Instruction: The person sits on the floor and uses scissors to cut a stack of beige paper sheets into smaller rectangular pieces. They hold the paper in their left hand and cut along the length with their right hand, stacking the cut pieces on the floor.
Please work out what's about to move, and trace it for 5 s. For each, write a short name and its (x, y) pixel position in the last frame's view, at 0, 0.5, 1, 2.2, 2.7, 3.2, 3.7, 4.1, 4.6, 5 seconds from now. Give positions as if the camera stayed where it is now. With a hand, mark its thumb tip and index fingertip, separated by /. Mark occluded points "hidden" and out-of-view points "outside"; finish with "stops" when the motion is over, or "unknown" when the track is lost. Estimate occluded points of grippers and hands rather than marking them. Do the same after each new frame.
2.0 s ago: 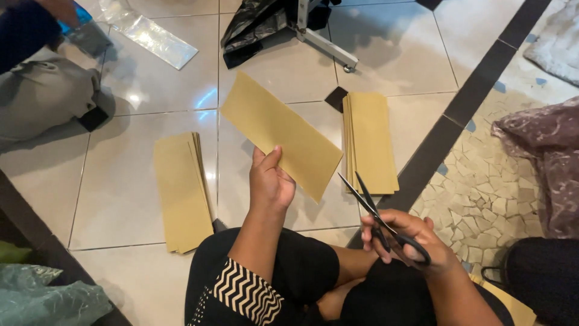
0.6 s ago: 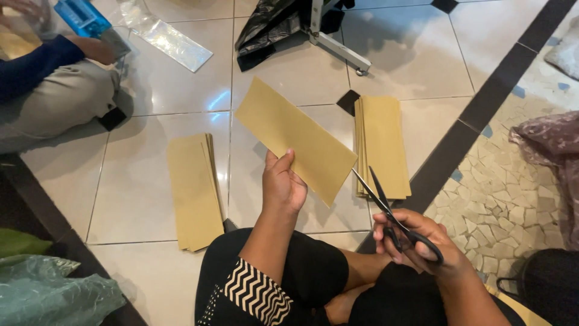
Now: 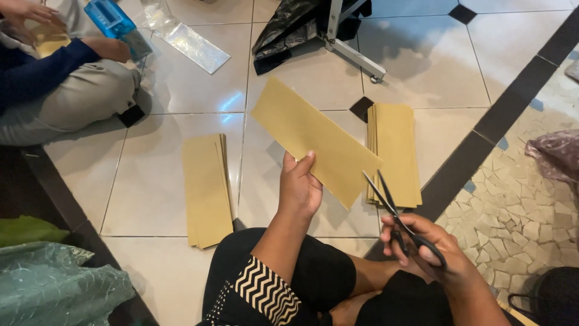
black-handled scissors: (396, 217) (408, 218) (402, 218) (383, 216) (422, 203) (398, 209) (394, 215) (390, 215) (403, 212) (396, 215)
beige paper sheet: (316, 141) (313, 143) (312, 142) (327, 124) (308, 113) (312, 132) (316, 134) (318, 135) (307, 110) (300, 106)
left hand: (312, 153)/(305, 139) (310, 155)/(304, 140) (309, 154)/(301, 141) (339, 163)/(326, 140) (327, 157)/(315, 136) (316, 155)/(312, 137) (318, 158)/(316, 143) (318, 159)/(316, 144) (322, 156)/(316, 134) (318, 154)/(311, 132)
right hand: (423, 249)/(388, 218) (437, 251)/(398, 217) (432, 252)/(393, 219) (395, 239)/(375, 208) (441, 233)/(407, 201) (416, 243)/(393, 209) (417, 252)/(397, 216) (412, 249)/(386, 216) (429, 245)/(388, 211) (419, 249)/(385, 218)

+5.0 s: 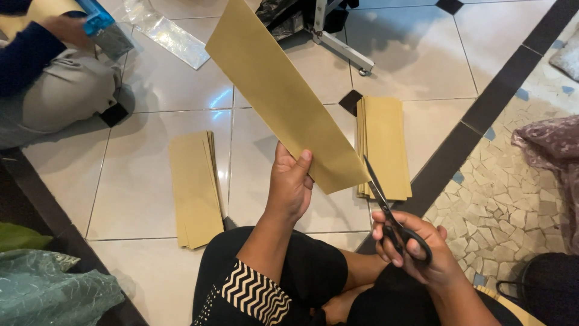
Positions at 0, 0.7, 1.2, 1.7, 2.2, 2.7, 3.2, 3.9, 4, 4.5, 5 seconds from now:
black-handled scissors: (387, 210) (381, 218) (380, 220) (383, 218) (383, 213) (386, 211) (391, 206) (393, 204) (392, 203) stops
beige paper sheet: (287, 101) (300, 108) (301, 110) (313, 109) (317, 109) (324, 111) (331, 113) (343, 124) (341, 125) (355, 130) (351, 130)
left hand: (307, 150)/(300, 127) (321, 161)/(312, 132) (326, 165)/(316, 136) (333, 168)/(325, 140) (332, 166)/(322, 138) (338, 170)/(328, 139) (342, 172)/(333, 142) (355, 181)/(345, 154) (355, 182)/(346, 154) (364, 191)/(357, 162) (348, 180)/(345, 156)
right hand: (410, 243)/(376, 213) (402, 253)/(374, 218) (398, 254)/(375, 218) (396, 252)/(381, 213) (399, 246)/(384, 212) (400, 246)/(388, 206) (401, 238)/(378, 207) (405, 238)/(381, 202) (404, 238)/(380, 202) (411, 236)/(386, 202) (403, 238)/(385, 204)

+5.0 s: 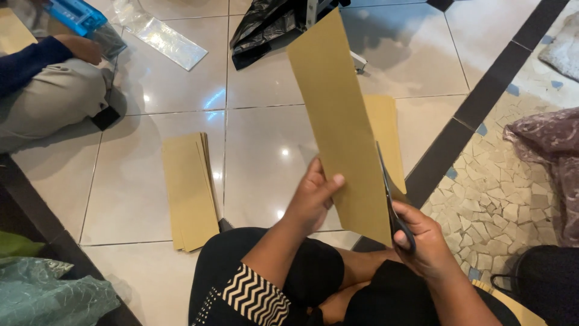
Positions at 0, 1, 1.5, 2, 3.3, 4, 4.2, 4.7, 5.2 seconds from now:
black-handled scissors: (389, 197) (379, 206) (380, 203) (388, 198) (403, 190) (418, 189) (421, 188) (427, 185) (436, 183)
beige paper sheet: (344, 129) (340, 155) (348, 160) (358, 167) (374, 175) (383, 183) (383, 185) (386, 188) (391, 193)
left hand: (341, 178)/(339, 155) (336, 172)/(325, 148) (345, 179)/(336, 151) (355, 188)/(348, 161) (367, 200)/(364, 173) (371, 208)/(371, 179) (372, 209)/(372, 180) (375, 211)/(377, 181) (374, 213)/(378, 187)
right hand: (397, 235)/(380, 201) (380, 235)/(367, 200) (383, 234)/(371, 205) (392, 232)/(381, 202) (406, 224)/(394, 194) (421, 220)/(406, 188) (424, 218)/(410, 185) (429, 216)/(416, 183) (437, 213)/(424, 181)

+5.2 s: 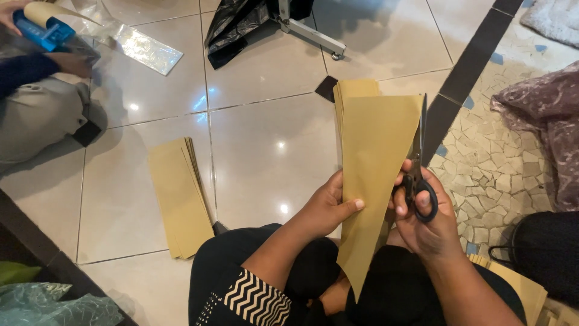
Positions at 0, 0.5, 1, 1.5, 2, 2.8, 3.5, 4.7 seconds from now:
black-handled scissors: (418, 163) (438, 153) (431, 148) (442, 149) (474, 142) (470, 134) (432, 156) (363, 190)
beige paper sheet: (373, 179) (386, 189) (195, 133) (184, 203) stops
folded beige paper sheets: hidden hidden hidden hidden hidden hidden (367, 194) (310, 168)
left hand: (361, 201)/(363, 173) (361, 205)/(361, 168) (193, 154)/(170, 136) (191, 185)/(171, 172) (365, 199)/(369, 161) (372, 184)/(372, 166) (350, 193)/(355, 182) (290, 169)/(323, 148)
right hand: (421, 194)/(407, 162) (439, 181)/(432, 161) (435, 163)/(420, 143) (442, 167)/(433, 145) (476, 159)/(463, 137) (470, 154)/(456, 134) (431, 181)/(422, 146) (372, 223)/(357, 181)

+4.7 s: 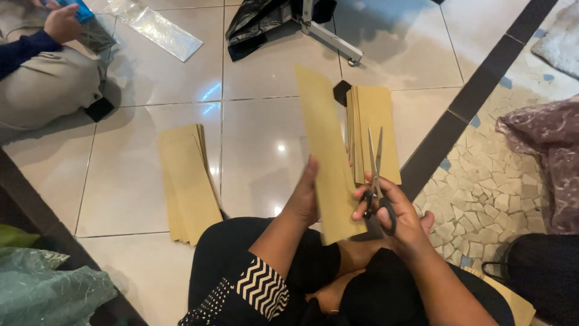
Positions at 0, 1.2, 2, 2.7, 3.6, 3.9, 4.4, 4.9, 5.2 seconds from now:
black-handled scissors: (375, 183) (369, 228) (377, 244) (369, 240) (383, 205) (407, 194) (430, 212) (413, 201) (419, 188)
folded beige paper sheets: (327, 156) (293, 149) (294, 149) (297, 150) (323, 156) (384, 167) (422, 187) (399, 200) (399, 200)
left hand: (311, 153)/(341, 140) (278, 141)/(291, 142) (285, 140)/(289, 139) (287, 141)/(293, 142) (332, 149)/(309, 140) (397, 222)/(359, 158) (403, 251)/(396, 183) (398, 251)/(388, 180) (398, 244)/(392, 182)
right hand: (382, 214)/(370, 175) (380, 254)/(359, 223) (406, 271)/(374, 242) (394, 268)/(366, 238) (384, 229)/(377, 201) (398, 210)/(401, 185) (410, 219)/(425, 197) (395, 213)/(408, 184) (399, 213)/(408, 182)

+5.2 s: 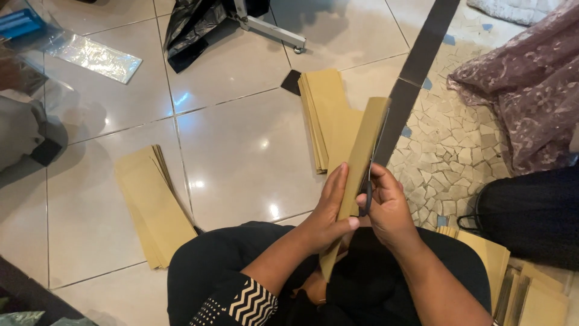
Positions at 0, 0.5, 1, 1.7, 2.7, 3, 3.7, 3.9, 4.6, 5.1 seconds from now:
black-handled scissors: (371, 165) (372, 164) (375, 164) (364, 167) (371, 163) (373, 162) (350, 218) (349, 218) (342, 218) (331, 209)
folded beige paper sheets: (356, 181) (351, 177) (350, 178) (346, 176) (344, 175) (334, 180) (280, 149) (282, 149) (286, 148) (291, 143)
left hand: (362, 224)/(346, 164) (350, 214)/(348, 163) (353, 210)/(340, 158) (361, 221)/(334, 159) (330, 184)/(300, 155) (312, 173)/(311, 156) (252, 155)/(246, 140) (256, 155)/(251, 140) (259, 156)/(251, 142) (291, 166)/(273, 141)
right hand: (356, 194)/(361, 161) (356, 195)/(364, 161) (362, 190)/(369, 159) (347, 201)/(358, 164) (354, 180)/(360, 155) (366, 177)/(366, 156) (377, 252)/(340, 221) (378, 253)/(346, 217) (367, 252)/(335, 219) (353, 242)/(330, 211)

